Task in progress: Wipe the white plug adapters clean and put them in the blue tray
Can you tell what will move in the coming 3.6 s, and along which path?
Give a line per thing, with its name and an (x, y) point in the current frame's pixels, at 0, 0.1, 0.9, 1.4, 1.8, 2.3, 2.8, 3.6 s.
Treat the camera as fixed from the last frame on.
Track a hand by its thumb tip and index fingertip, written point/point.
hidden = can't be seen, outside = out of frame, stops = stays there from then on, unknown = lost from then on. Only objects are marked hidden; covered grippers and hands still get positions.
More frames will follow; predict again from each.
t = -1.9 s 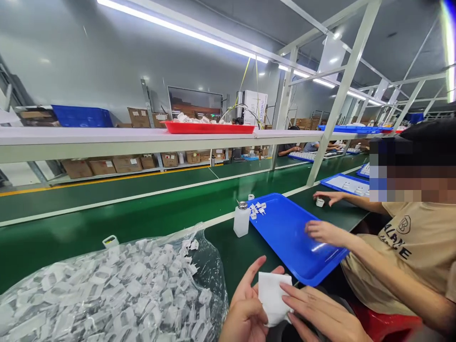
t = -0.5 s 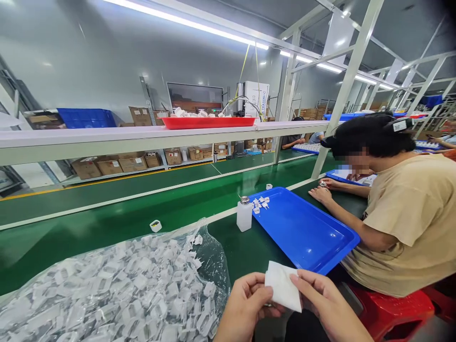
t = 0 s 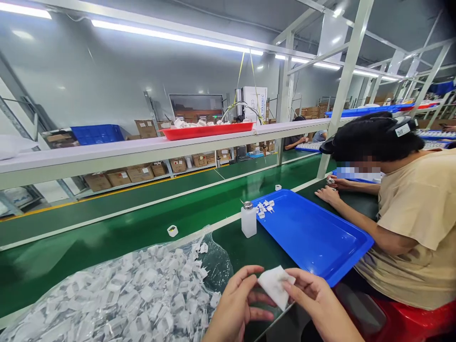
white wiping cloth: (276, 286) (274, 281) (277, 274) (282, 254) (280, 241) (268, 230) (270, 228) (266, 229)
plastic dispenser bottle with metal cap: (249, 220) (249, 220) (249, 220) (247, 216) (246, 217) (243, 216) (245, 209) (244, 210)
left hand: (259, 273)/(266, 273) (255, 272)/(265, 274) (271, 269)/(264, 256) (251, 213)/(243, 209) (247, 217)/(247, 209) (239, 223)/(251, 206) (239, 216)/(258, 199) (239, 219)/(257, 200)
right hand: (282, 282)/(274, 278) (281, 293)/(273, 293) (280, 278)/(273, 270) (285, 249)/(279, 247) (282, 237)/(277, 237) (272, 223)/(268, 221) (272, 217)/(267, 215) (270, 219)/(265, 217)

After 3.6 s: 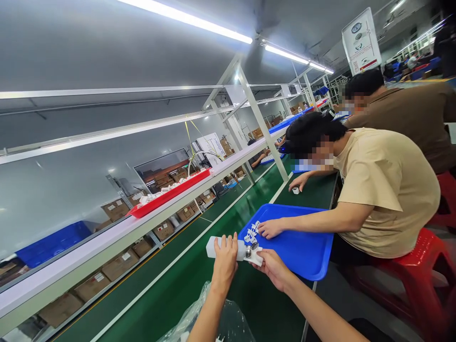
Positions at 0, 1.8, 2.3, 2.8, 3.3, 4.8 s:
white wiping cloth: (254, 256) (265, 259) (271, 279) (267, 300) (274, 303) (272, 309)
plastic dispenser bottle with metal cap: (228, 249) (236, 258) stops
white plug adapter: hidden hidden hidden hidden (245, 334) (277, 320)
left hand: (229, 260)/(237, 233) (242, 251)/(239, 247) (223, 292)/(222, 275) outside (250, 336)/(248, 339) (273, 331)/(281, 320)
right hand: (252, 245)/(250, 245) (268, 248)/(264, 249) (265, 276)/(265, 276) (260, 299)/(261, 300) (272, 291)/(270, 297) (283, 314)/(269, 307)

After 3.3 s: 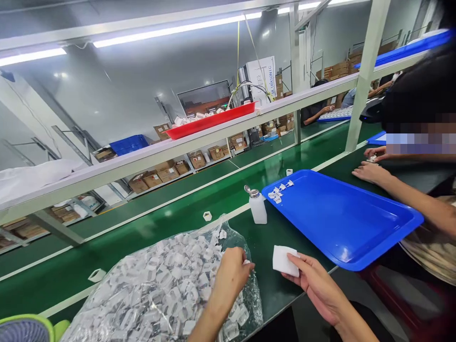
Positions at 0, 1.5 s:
white plug adapter: (247, 262) (278, 267)
left hand: (251, 265)/(248, 266) (271, 271)/(283, 269)
right hand: (288, 252)/(282, 253) (288, 269)/(275, 256)

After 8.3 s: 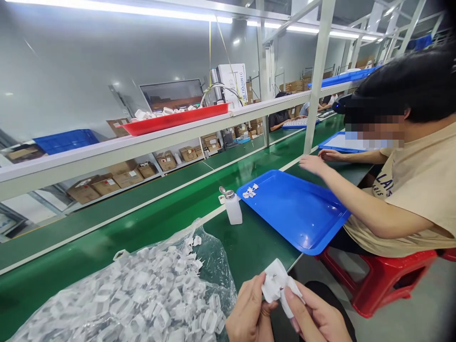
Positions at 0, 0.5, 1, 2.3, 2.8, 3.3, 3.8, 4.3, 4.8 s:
white wiping cloth: (278, 283) (315, 284) (310, 266) (272, 208) (273, 207) (279, 208) (284, 225) (285, 263) (297, 268)
plastic dispenser bottle with metal cap: (233, 209) (233, 209) (231, 206) (246, 183) (246, 183) (253, 201) (242, 204) (234, 207) (234, 207)
white plug adapter: (271, 287) (286, 220) (295, 223) (295, 223) (295, 223) (295, 223) (295, 223) (295, 223) hidden
left hand: (270, 295)/(265, 277) (283, 223)/(289, 212) (235, 207)/(222, 204) (242, 191)/(258, 176) (241, 191)/(257, 176) (256, 206)/(253, 190) unknown

